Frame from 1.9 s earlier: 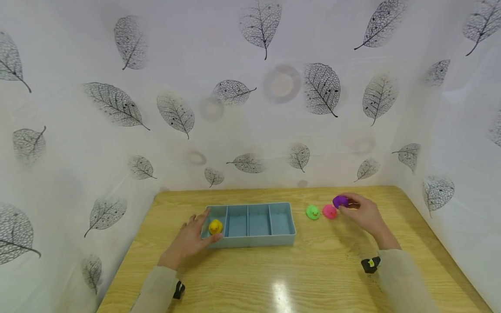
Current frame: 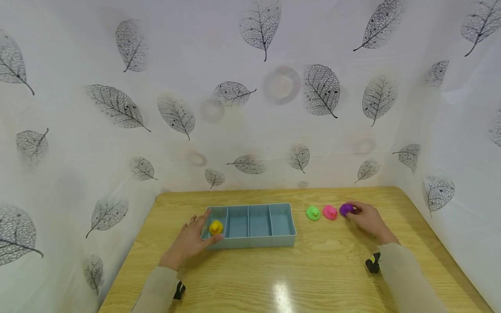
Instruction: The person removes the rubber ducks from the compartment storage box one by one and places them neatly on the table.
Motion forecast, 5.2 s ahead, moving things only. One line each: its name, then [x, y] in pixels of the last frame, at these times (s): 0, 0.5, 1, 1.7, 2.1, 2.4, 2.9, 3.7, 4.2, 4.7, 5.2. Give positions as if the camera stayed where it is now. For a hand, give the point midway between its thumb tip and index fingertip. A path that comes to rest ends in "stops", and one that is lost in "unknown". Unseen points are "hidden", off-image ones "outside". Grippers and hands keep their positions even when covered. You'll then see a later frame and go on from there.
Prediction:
right hand: [346, 211] [346, 211] [347, 211] [340, 198] [323, 196] [305, 197] [273, 205] [238, 217] [228, 222] [222, 223] [218, 223]

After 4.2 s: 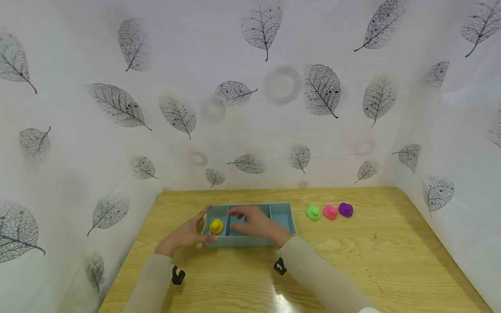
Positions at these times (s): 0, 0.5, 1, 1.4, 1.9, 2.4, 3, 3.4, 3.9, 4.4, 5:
yellow rubber duck: [216, 227] [216, 227] [216, 227] [216, 227] [216, 227] [216, 226] [215, 226] [214, 226] [215, 224] [215, 218] [223, 211]
right hand: [229, 221] [222, 222] [219, 222] [217, 222] [215, 224] [214, 226] [213, 226] [212, 227] [212, 225] [213, 220] [220, 212]

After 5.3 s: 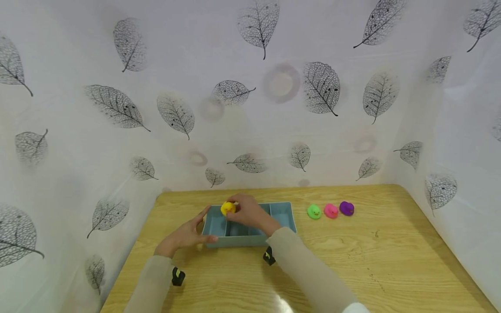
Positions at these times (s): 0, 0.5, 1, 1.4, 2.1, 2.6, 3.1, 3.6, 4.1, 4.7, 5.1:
yellow rubber duck: [228, 209] [236, 204] [242, 198] [251, 196] [277, 192] [292, 190] [305, 190] [319, 190] [334, 189] [352, 193] [360, 196]
right hand: [225, 210] [232, 206] [239, 199] [248, 197] [275, 192] [290, 191] [303, 190] [319, 189] [333, 189] [352, 192] [361, 194]

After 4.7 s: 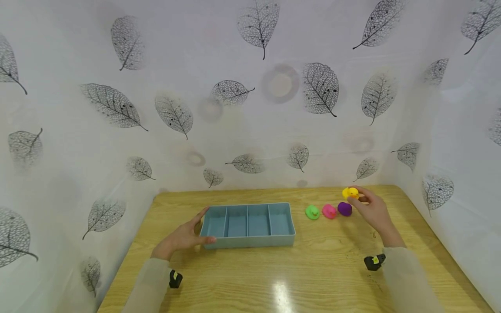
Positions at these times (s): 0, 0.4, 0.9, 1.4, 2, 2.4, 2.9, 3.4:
yellow rubber duck: [350, 194] [358, 196] [362, 199] [361, 201] [360, 207] stops
right hand: [350, 193] [359, 195] [362, 198] [363, 201] [361, 206] stops

